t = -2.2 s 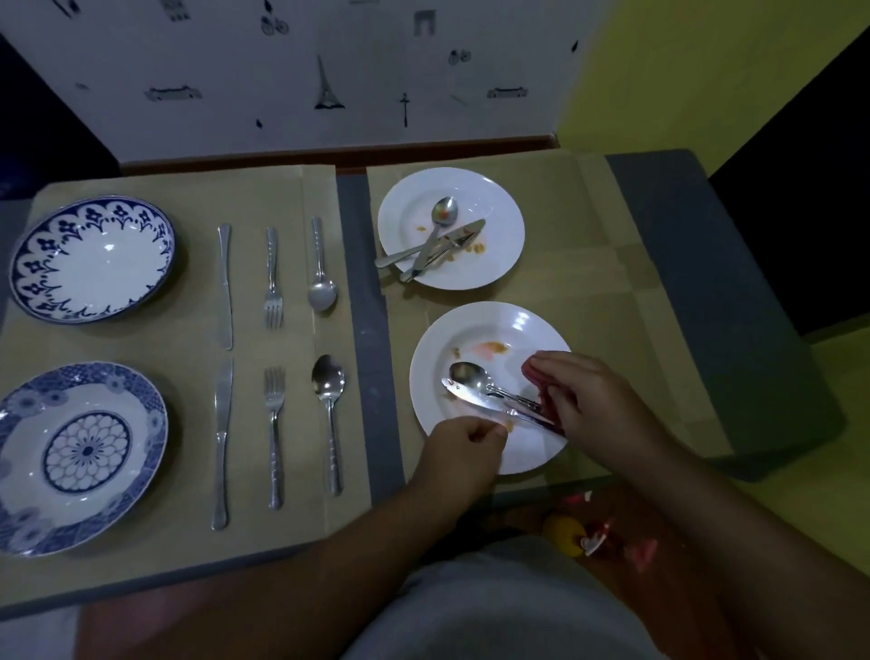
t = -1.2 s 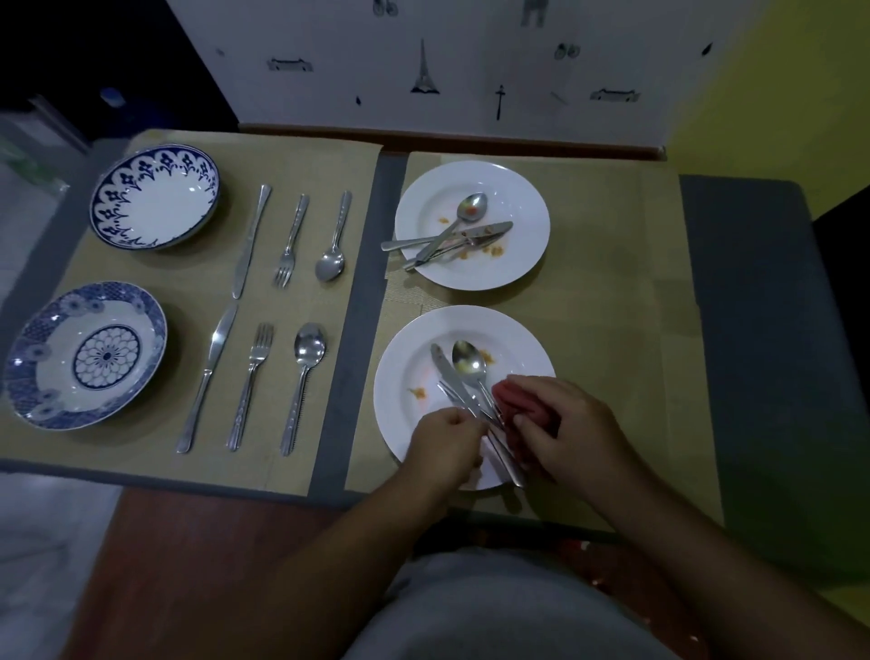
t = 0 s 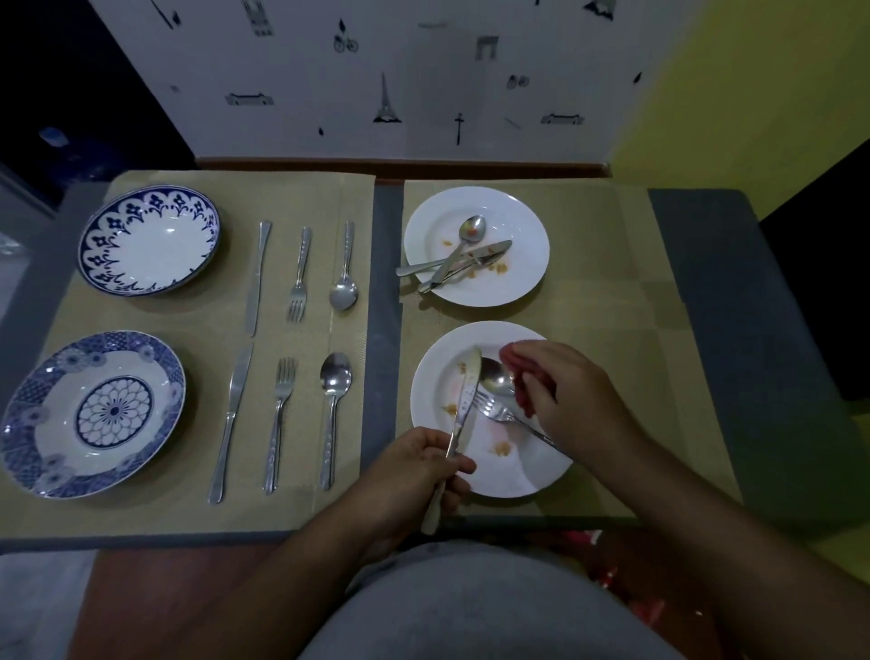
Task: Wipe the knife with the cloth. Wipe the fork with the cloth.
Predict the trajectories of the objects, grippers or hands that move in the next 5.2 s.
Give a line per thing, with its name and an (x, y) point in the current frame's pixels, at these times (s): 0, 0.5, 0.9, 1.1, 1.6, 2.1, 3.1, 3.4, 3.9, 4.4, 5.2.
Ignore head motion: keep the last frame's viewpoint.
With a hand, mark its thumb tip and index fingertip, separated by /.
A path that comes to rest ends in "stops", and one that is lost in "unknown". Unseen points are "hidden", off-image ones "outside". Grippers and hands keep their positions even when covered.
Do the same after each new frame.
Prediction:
red cloth: (518, 373) (471, 406) (512, 375) (482, 403) (483, 398) (550, 382) (687, 401) (686, 402) (654, 399) (645, 404) (565, 402)
silver table knife: (454, 438) (451, 454) (460, 448) (463, 450) (461, 454) (489, 423) (636, 412) (636, 411) (612, 409) (613, 412) (610, 398)
left hand: (460, 459)/(464, 450) (446, 462)/(469, 450) (453, 471)/(467, 461) (470, 463)/(473, 449) (460, 469)/(470, 458) (491, 439)/(494, 433) (641, 420)/(628, 428) (646, 427)/(640, 392) (632, 444)/(616, 379) (639, 443)/(620, 379) (536, 428)/(541, 447)
right hand: (528, 375)/(506, 349) (470, 436)/(456, 425) (524, 375)/(503, 356) (487, 433)/(467, 413) (486, 434)/(469, 421) (560, 388)/(540, 368) (698, 410)/(681, 379) (699, 406)/(679, 383) (664, 402)/(644, 390) (656, 409)/(636, 398) (582, 411)/(561, 416)

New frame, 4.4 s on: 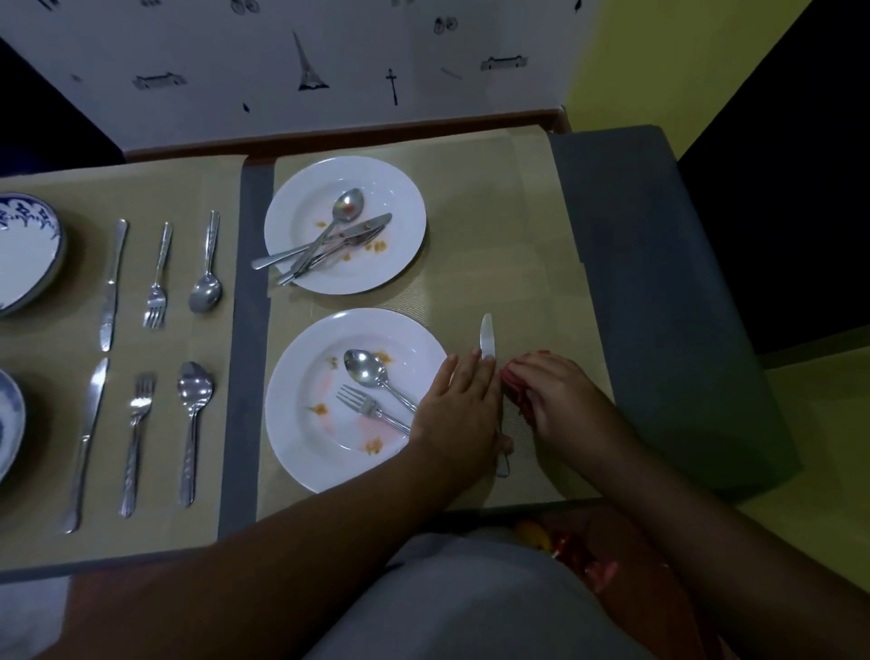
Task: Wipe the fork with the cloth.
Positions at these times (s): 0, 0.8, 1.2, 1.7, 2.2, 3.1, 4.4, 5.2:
red cloth: (515, 386) (409, 397) (411, 396) (347, 383) (332, 365) (365, 347) (463, 375) (574, 370)
silver fork: (385, 416) (396, 425) (371, 432) (318, 444) (300, 432) (310, 440) (447, 402) (538, 387)
left hand: (515, 428)/(500, 359) (399, 424)/(400, 444) (360, 414)/(373, 427) (309, 430)/(330, 447) (292, 426)/(308, 433) (310, 426)/(326, 422) (444, 403)/(455, 401) (540, 387)/(543, 387)
right hand: (525, 392)/(508, 380) (418, 408)/(413, 411) (422, 406)/(393, 379) (359, 397)/(342, 375) (350, 384)/(325, 358) (379, 350)/(355, 335) (475, 382)/(452, 355) (589, 377)/(567, 347)

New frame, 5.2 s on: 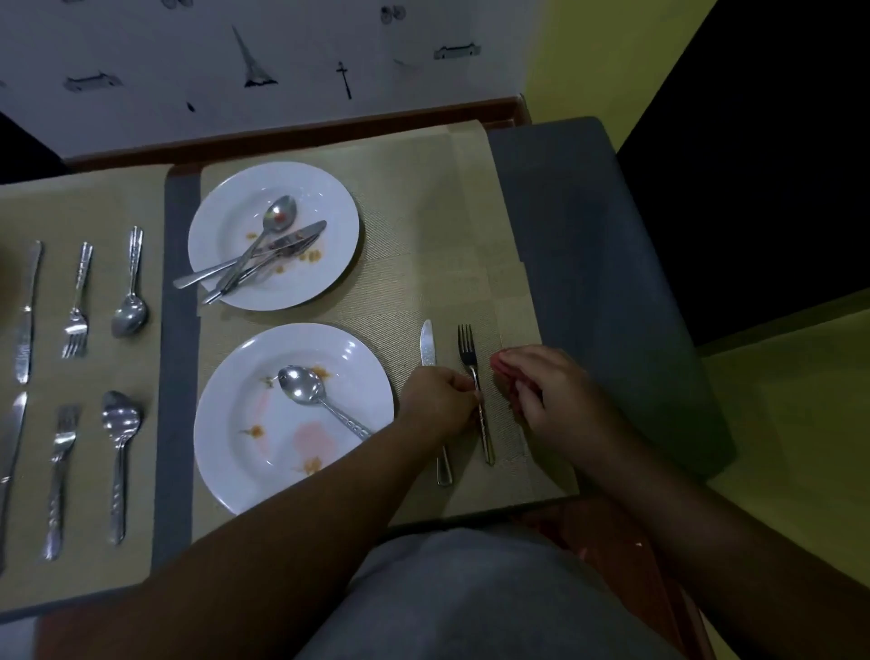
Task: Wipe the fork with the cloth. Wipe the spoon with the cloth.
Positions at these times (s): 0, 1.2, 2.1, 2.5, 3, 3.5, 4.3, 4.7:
red cloth: (507, 376) (339, 398) (272, 406) (259, 400) (247, 399) (231, 424) (260, 403) (295, 372)
silver spoon: (332, 407) (338, 409) (269, 457) (252, 461) (256, 449) (249, 467) (261, 464) (277, 449)
left hand: (480, 394)/(482, 393) (340, 428)/(352, 445) (246, 464)/(265, 473) (233, 470)/(244, 480) (232, 461)/(246, 452) (232, 476)/(241, 462) (252, 462)/(252, 454) (265, 460)/(275, 453)
right hand: (523, 382)/(500, 353) (364, 401)/(332, 395) (297, 407)/(269, 414) (278, 401)/(257, 412) (263, 404)/(232, 379) (234, 451)/(216, 448) (270, 433)/(245, 428) (311, 375)/(290, 374)

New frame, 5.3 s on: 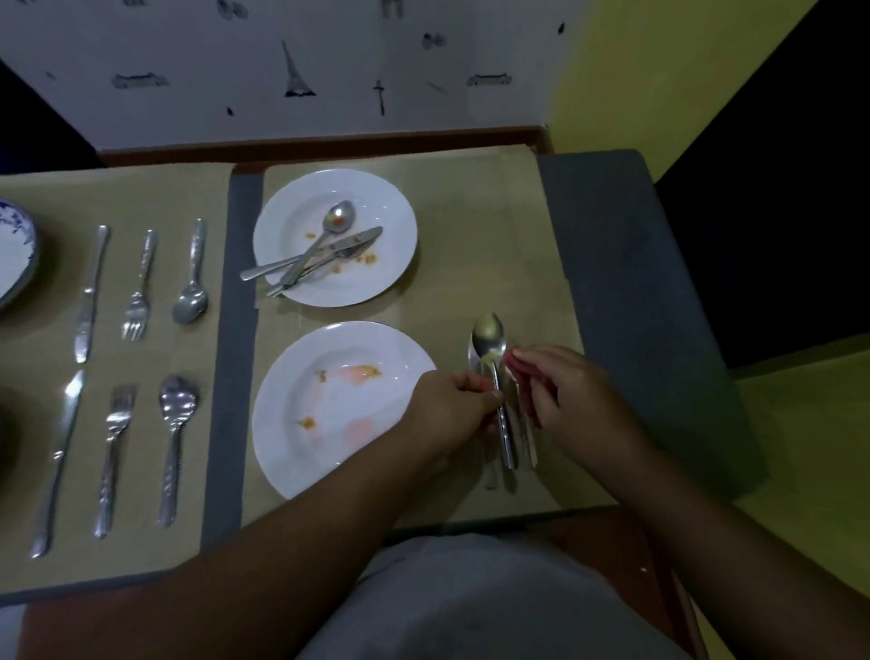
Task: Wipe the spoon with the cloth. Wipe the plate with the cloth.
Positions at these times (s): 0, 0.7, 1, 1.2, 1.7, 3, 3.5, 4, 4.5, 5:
red cloth: (518, 372) (595, 381) (573, 381) (520, 383) (350, 413) (335, 372) (321, 361) (314, 371) (343, 401) (307, 383)
silver spoon: (498, 388) (556, 390) (552, 379) stops
white plate: (345, 412) (345, 412) (345, 412) (345, 412) (345, 412) (379, 406) (371, 402) (363, 395) (346, 376) (363, 366)
left hand: (496, 396)/(499, 402) (557, 402)/(563, 402) (548, 393)/(552, 391) (485, 381)/(491, 372) (265, 420)/(263, 401) (265, 418)/(288, 406) (252, 403)/(277, 386) (246, 401)/(268, 388) (234, 388)/(257, 371) (249, 380)/(273, 374)
right hand: (536, 378)/(513, 352) (612, 388)/(590, 359) (589, 387)/(565, 357) (536, 391)/(511, 364) (364, 415)/(350, 419) (347, 378)/(326, 346) (332, 366)/(312, 337) (304, 368)/(298, 318) (347, 415)/(327, 363) (314, 390)/(299, 371)

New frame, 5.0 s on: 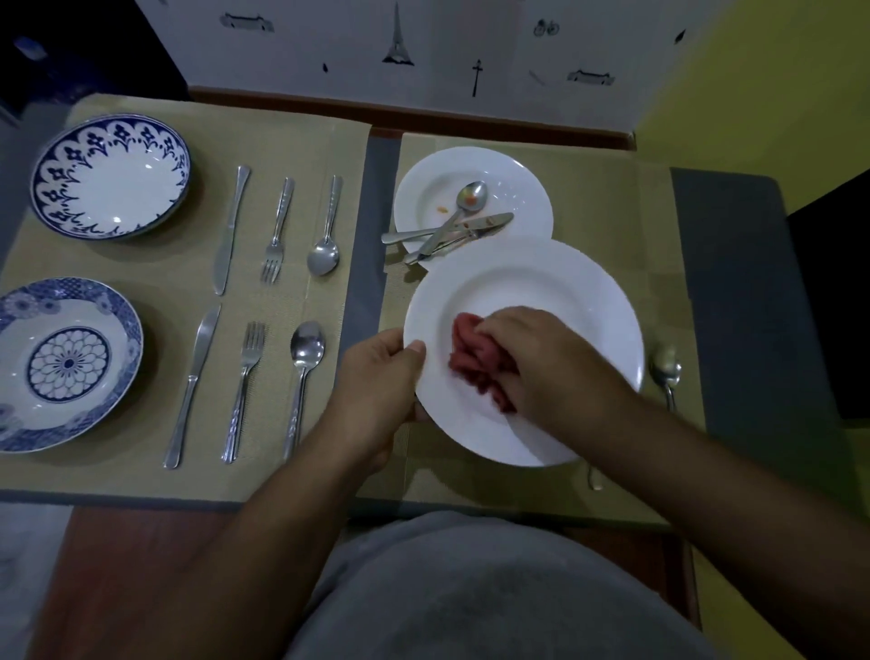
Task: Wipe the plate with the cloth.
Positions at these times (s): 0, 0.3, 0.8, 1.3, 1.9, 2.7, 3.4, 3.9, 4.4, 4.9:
red cloth: (478, 358) (454, 371) (465, 363) (501, 394) (489, 425) (467, 316) (504, 418) (465, 439) (437, 392) (443, 397)
white plate: (523, 351) (503, 366) (490, 366) (492, 359) (485, 348) (523, 377) (485, 369) (497, 370) (506, 380) (478, 384)
left hand: (418, 343)/(440, 342) (409, 356)/(433, 354) (395, 363)/(416, 355) (399, 358)/(416, 348) (396, 349)/(411, 340) (415, 374)/(436, 362) (385, 370)/(403, 356) (393, 356)/(412, 351) (400, 365)/(423, 359) (392, 376)/(410, 371)
right hand: (486, 365)/(472, 344) (455, 382)/(446, 361) (469, 374)/(461, 352) (502, 404)/(479, 368) (498, 438)/(473, 407) (472, 334)/(465, 292) (522, 416)/(482, 411) (477, 473)/(454, 459) (445, 404)/(418, 390) (445, 412)/(427, 401)

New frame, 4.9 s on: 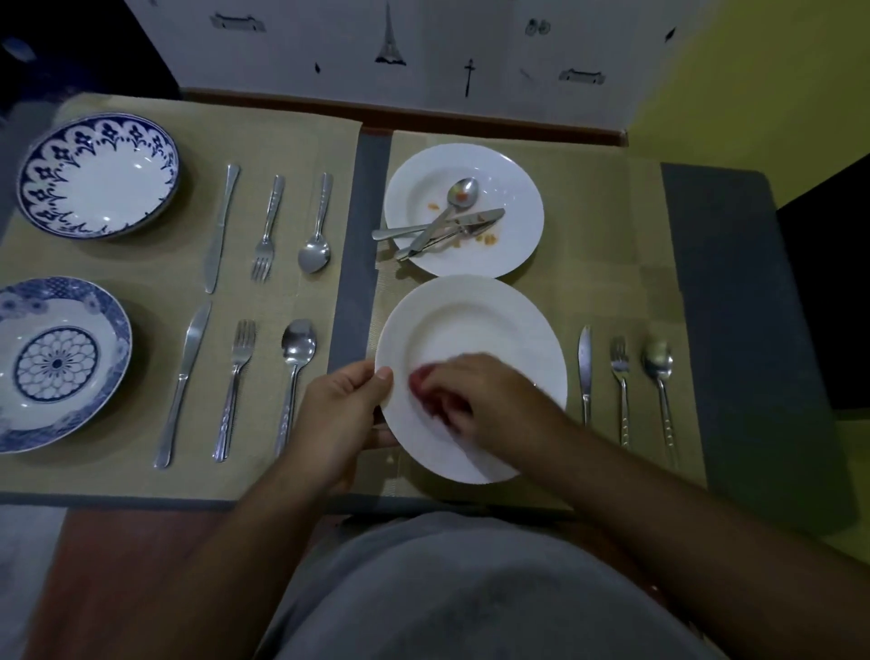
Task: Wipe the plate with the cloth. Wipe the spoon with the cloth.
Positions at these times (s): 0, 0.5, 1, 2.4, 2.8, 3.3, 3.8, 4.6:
red cloth: (434, 391) (513, 386) (510, 373) (548, 227) (480, 210) (491, 171) (462, 190) (478, 187)
silver spoon: (442, 216) (442, 216) (442, 216) (451, 207) (466, 243) (437, 239) (442, 245) (434, 240)
left hand: (383, 371)/(402, 366) (387, 376)/(403, 368) (392, 336)/(398, 330) (438, 209)/(437, 203) (459, 260)/(487, 244) (433, 246)/(449, 237) (439, 235)/(456, 221) (431, 245)/(448, 237)
right hand: (437, 406)/(418, 395) (516, 393)/(502, 356) (513, 374)/(497, 340) (545, 219)/(538, 190) (497, 223)/(479, 216) (500, 169)/(482, 146) (466, 198)/(443, 177) (484, 192)/(460, 172)

